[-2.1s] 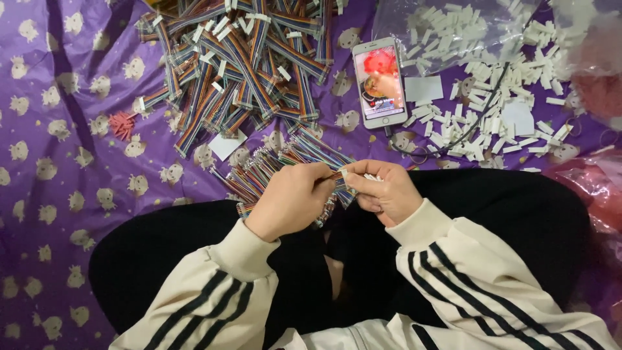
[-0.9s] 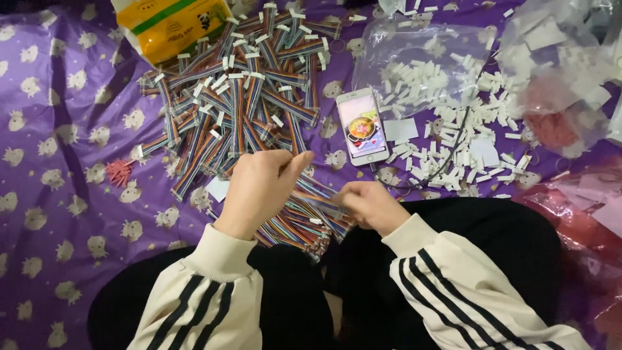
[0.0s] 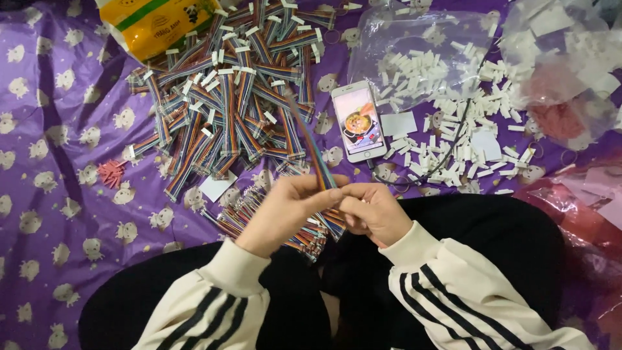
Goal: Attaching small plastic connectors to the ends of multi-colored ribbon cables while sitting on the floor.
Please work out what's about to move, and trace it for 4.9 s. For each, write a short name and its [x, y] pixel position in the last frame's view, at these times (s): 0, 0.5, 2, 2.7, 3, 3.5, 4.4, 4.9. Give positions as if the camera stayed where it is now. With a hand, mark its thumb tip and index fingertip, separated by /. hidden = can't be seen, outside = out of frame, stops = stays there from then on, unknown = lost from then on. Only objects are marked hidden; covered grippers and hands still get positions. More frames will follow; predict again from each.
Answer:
rainbow ribbon cable: [313, 148] [308, 148] [316, 236] [318, 240] [320, 239] [320, 236] [325, 239] [315, 226]
handful of white plastic connectors: hidden [364, 202] [373, 198] [371, 210] [373, 213] [375, 206] [378, 194] [373, 215]
left hand: [339, 190]/[342, 190] [337, 180]/[346, 180] [343, 207]/[348, 216] [348, 205]/[353, 210] [349, 205]/[356, 210] [344, 201]/[353, 203] [353, 201]/[359, 209] [337, 191]/[345, 194]
right hand: [339, 206]/[333, 204] [339, 205]/[337, 205] [344, 186]/[340, 192] [353, 179]/[365, 208] [352, 179]/[366, 206] [346, 179]/[345, 193] [343, 181]/[342, 189] [352, 175]/[351, 190]

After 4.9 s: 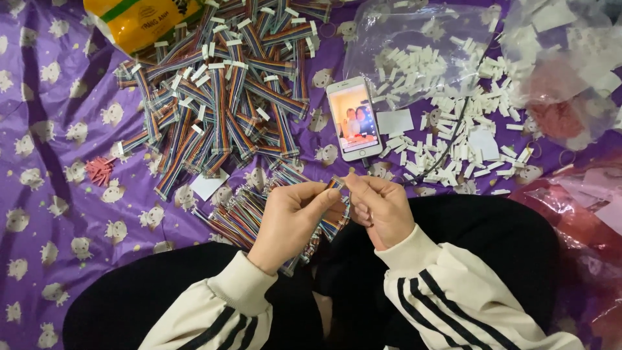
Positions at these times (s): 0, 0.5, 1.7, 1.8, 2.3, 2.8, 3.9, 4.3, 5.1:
rainbow ribbon cable: [311, 228] [312, 234] [300, 236] [300, 235] [308, 233] [306, 233] [304, 229] [300, 228] [296, 225]
handful of white plastic connectors: [369, 217] [368, 213] [352, 201] [352, 202] hidden hidden hidden [358, 197] [365, 212]
left hand: [333, 193]/[342, 196] [338, 197]/[347, 202] [340, 214]/[343, 219] [341, 215]/[343, 220] [344, 224]/[345, 233] [341, 224]/[342, 233] [341, 218]/[342, 227] [338, 214]/[340, 221] [332, 209]/[336, 214]
right hand: [348, 176]/[347, 191] [351, 177]/[341, 189] [350, 187]/[330, 170] [348, 178]/[329, 173] [385, 116]/[368, 104] [385, 145]/[364, 124] [393, 89]/[384, 83] [356, 182]/[342, 172] [345, 193]/[337, 187]

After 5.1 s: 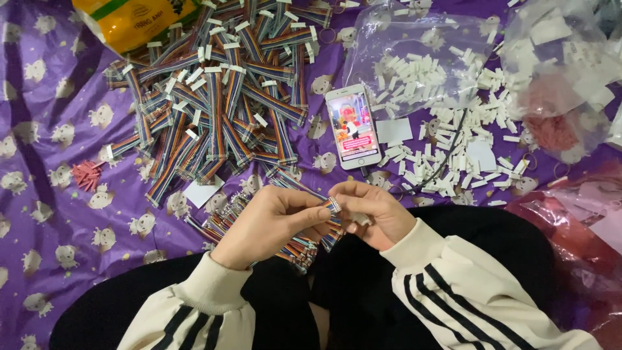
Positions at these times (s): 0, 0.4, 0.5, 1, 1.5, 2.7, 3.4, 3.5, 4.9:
handful of white plastic connectors: [361, 218] [358, 226] [358, 226] [361, 221] [364, 220] [364, 217] [363, 217] [355, 201] [369, 219]
left hand: [328, 213]/[332, 219] [328, 212]/[333, 216] [329, 213]/[333, 217] [329, 214]/[333, 218] [326, 217]/[329, 224] [327, 219]/[328, 227] [327, 215]/[330, 224] [330, 216]/[333, 226] [326, 221]/[329, 232]
right hand: [340, 199]/[332, 193] [334, 200]/[329, 207] [332, 204]/[326, 210] [335, 208]/[324, 200] [340, 207]/[326, 196] [341, 203]/[328, 197] [338, 200]/[326, 193] [338, 206]/[325, 191] [346, 210]/[332, 197]

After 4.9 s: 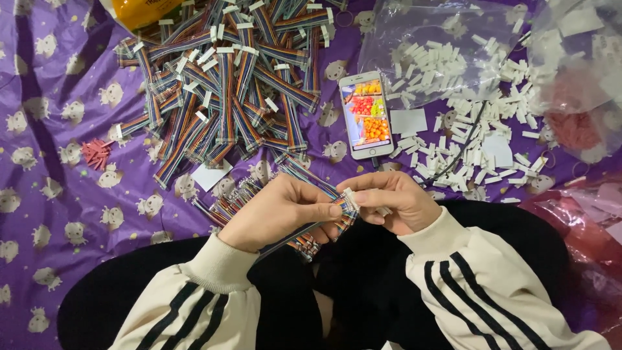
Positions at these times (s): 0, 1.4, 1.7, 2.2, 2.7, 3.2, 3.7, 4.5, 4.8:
rainbow ribbon cable: [302, 228] [297, 228] [298, 226] [298, 226] [301, 223] [305, 216] [301, 219] [296, 210] [298, 213]
handful of white plastic connectors: [381, 210] [369, 197] [368, 196] [363, 197] [367, 195] [368, 194] [363, 197] stops
small white plastic connector: [351, 198] [341, 202] [339, 200] [338, 200] [340, 197] [343, 196] [338, 201] [338, 196] [339, 195]
left hand: [338, 210]/[340, 221] [332, 214]/[331, 224] [333, 208]/[332, 219] [329, 208]/[332, 215] [319, 194]/[329, 204] [323, 201]/[332, 204] [322, 204]/[331, 213] [322, 203]/[324, 208] [321, 205]/[323, 209]
right hand: [358, 200]/[343, 185] [346, 204]/[338, 191] [343, 202]/[339, 190] [340, 204]/[337, 192] [343, 200]/[340, 189] [345, 198]/[341, 188] [341, 205]/[337, 197] [337, 198]/[335, 190] [339, 197]/[336, 189]

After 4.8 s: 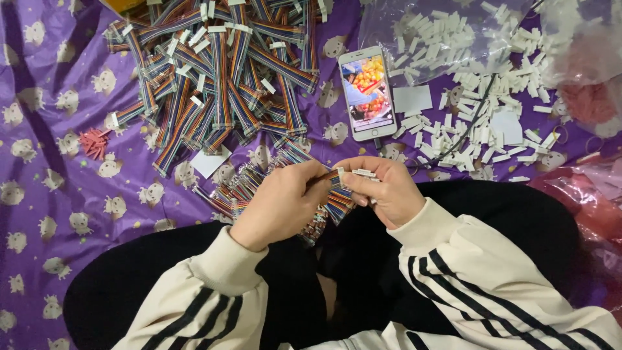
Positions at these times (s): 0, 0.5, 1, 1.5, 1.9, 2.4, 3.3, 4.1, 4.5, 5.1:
rainbow ribbon cable: [296, 196] [300, 194] [298, 197] [301, 197] [298, 200] [293, 185] [186, 1] stops
rainbow ribbon cable: hidden hidden hidden hidden hidden hidden [308, 181] [309, 159] [323, 122] [323, 113]
left hand: [322, 187]/[324, 191] [326, 190]/[325, 196] [319, 185]/[323, 193] [322, 186]/[329, 196] [321, 189]/[326, 199] [321, 186]/[314, 190] [292, 146]/[286, 137] [327, 206]/[331, 187] [331, 152]/[337, 164] [349, 162]/[364, 154]
right hand: [340, 179]/[338, 170] [340, 178]/[338, 170] [342, 182]/[337, 173] [342, 181]/[339, 173] [340, 185]/[335, 176] [341, 177]/[337, 168] [335, 200]/[341, 197] [355, 159]/[361, 174] [344, 164]/[347, 173] [348, 174]/[354, 181]

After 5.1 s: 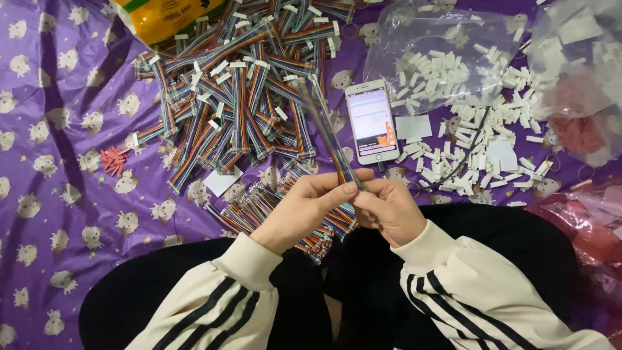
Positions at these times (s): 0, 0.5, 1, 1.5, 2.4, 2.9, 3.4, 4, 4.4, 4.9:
rainbow ribbon cable: [330, 141] [319, 146] [302, 172] [304, 170] [327, 238] [330, 231] stops
left hand: [353, 185]/[367, 178] [341, 166]/[348, 159] [272, 125]/[287, 124] [290, 133]/[300, 144] [353, 205]/[355, 211] [360, 206]/[358, 214] [357, 207]/[354, 215] [358, 208]/[355, 218] [355, 205]/[356, 214] [354, 201]/[357, 210]
right hand: [352, 197]/[358, 203] [346, 202]/[360, 211] [327, 215]/[348, 229] [328, 220]/[345, 232] [351, 182]/[348, 191] [355, 176]/[351, 196] [354, 180]/[354, 196] [351, 177]/[360, 203] [352, 174]/[353, 197] [361, 171]/[340, 181]

